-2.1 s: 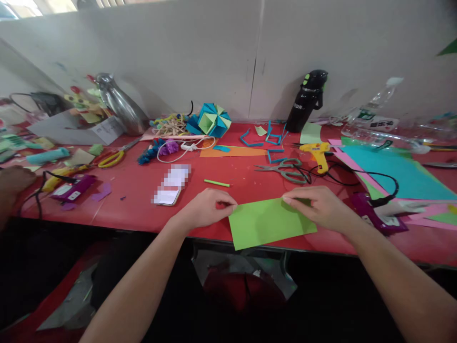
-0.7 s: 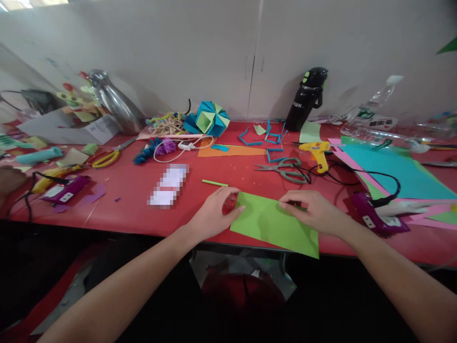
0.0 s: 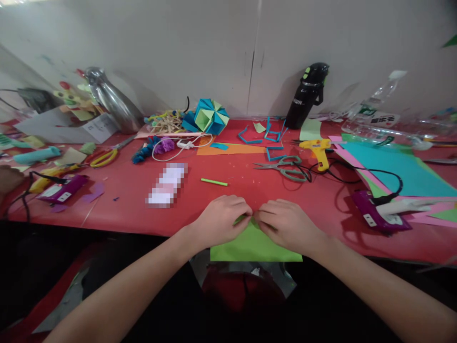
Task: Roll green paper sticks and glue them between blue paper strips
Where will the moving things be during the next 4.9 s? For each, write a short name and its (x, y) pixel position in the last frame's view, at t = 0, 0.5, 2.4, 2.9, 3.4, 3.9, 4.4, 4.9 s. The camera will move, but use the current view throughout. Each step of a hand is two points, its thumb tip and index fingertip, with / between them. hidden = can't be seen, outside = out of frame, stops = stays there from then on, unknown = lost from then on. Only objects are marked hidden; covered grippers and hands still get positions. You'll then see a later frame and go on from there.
green paper sheet: (255, 243) (258, 236) (258, 215) (255, 215) (254, 217) (266, 240) (246, 212) (249, 185)
left hand: (249, 217)/(249, 220) (238, 213)/(239, 218) (227, 199)/(229, 199) (227, 200)/(228, 199) (229, 200)/(231, 201) (244, 215)/(247, 218) (219, 189)/(224, 190) (218, 178)/(216, 183)

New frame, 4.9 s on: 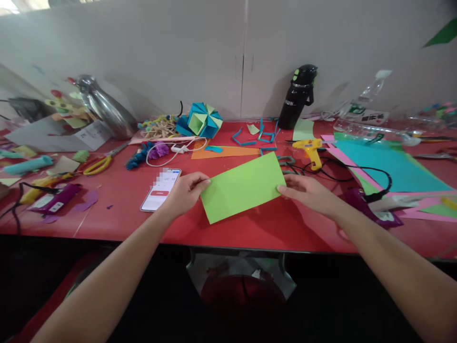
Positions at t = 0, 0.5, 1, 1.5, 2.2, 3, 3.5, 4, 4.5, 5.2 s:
green paper sheet: (243, 188) (250, 198) (247, 211) (250, 219) (257, 240) (254, 223) (250, 213) (249, 215) (244, 205) (243, 201)
left hand: (211, 182)/(210, 187) (248, 219)/(236, 177) (244, 208)/(246, 201) (230, 197)/(231, 190) (237, 210)/(245, 194) (235, 202)/(241, 194) (238, 209)/(238, 191) (237, 208)/(238, 190) (231, 198)/(235, 191) (233, 204)/(235, 187)
right hand: (281, 187)/(275, 184) (269, 191)/(275, 197) (272, 199)/(274, 197) (274, 185)/(274, 177) (269, 193)/(270, 195) (271, 193)/(275, 197) (270, 192)/(277, 200) (272, 198)/(279, 206) stops

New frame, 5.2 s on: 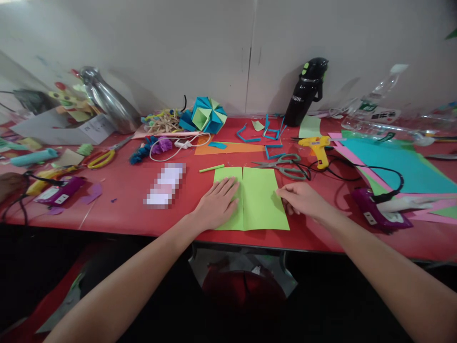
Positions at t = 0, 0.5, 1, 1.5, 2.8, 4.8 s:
green paper sheet: (247, 198) (247, 198) (248, 191) (248, 190) (244, 190) (231, 178)
left hand: (237, 201)/(239, 184) (237, 197)/(238, 182) (238, 204)/(239, 186) (238, 203)/(240, 184) (240, 204)/(241, 184) (235, 215)/(239, 195)
right hand: (276, 192)/(281, 203) (272, 190)/(278, 204) (274, 188)/(282, 200) (277, 193)/(281, 203) (276, 194)/(279, 200) (288, 198)/(287, 202)

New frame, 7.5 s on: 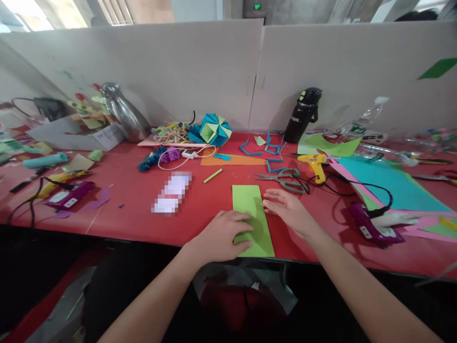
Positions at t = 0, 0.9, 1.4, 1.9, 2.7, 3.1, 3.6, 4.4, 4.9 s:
green paper sheet: (253, 218) (239, 273) (226, 304) (239, 261) (257, 206) (256, 229) (255, 235) (254, 239) (254, 239)
left hand: (252, 245)/(257, 232) (244, 200)/(246, 190) (241, 202)/(246, 198) (243, 205)/(249, 202) (254, 214)/(249, 198) (250, 199)/(247, 193) (249, 198)/(248, 194) (252, 200)/(253, 197) (250, 197)/(250, 197)
right hand: (265, 200)/(266, 193) (261, 206)/(260, 192) (236, 322)/(230, 296) unknown

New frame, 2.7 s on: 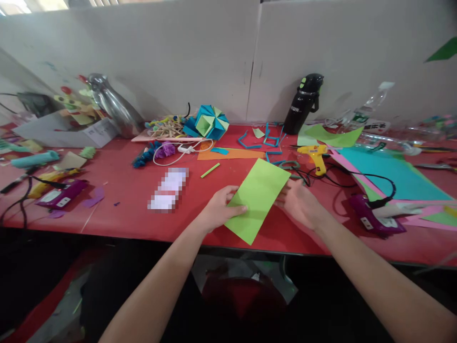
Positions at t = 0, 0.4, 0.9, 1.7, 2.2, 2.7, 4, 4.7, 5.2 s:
green paper sheet: (256, 200) (255, 224) (255, 230) (253, 234) (253, 234) (260, 237) (255, 241) (257, 235) (253, 237)
left hand: (253, 209)/(247, 192) (249, 193)/(246, 187) (247, 192)/(247, 188) (250, 195)/(251, 191) (248, 192)/(249, 192) (255, 200)/(254, 199) (256, 200)/(255, 198) (251, 196)/(251, 193) (250, 197)/(251, 195)
right hand: (291, 179)/(267, 179) (264, 197)/(262, 201) (268, 193)/(261, 187) (264, 194)/(264, 194) (262, 195)/(259, 193) (259, 200)/(257, 197) (259, 202)/(256, 200) (263, 197)/(258, 196) (263, 199)/(258, 194)

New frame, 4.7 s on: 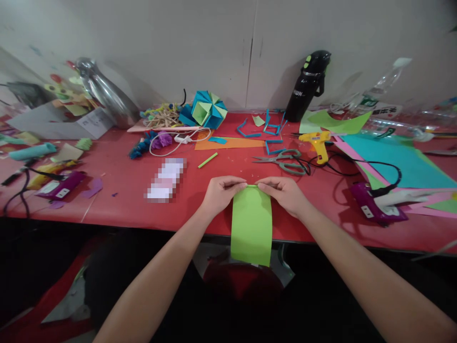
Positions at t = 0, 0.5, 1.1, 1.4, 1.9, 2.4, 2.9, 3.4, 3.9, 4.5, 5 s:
left hand: (247, 185)/(247, 183) (246, 187)/(247, 184) (247, 190)/(248, 185) (250, 190)/(249, 185) (248, 190)/(249, 187) (249, 189)/(249, 186) (250, 190)/(251, 188) (249, 189)/(249, 186) (249, 189)/(248, 186) (249, 190)/(248, 185) (248, 182)/(240, 197)

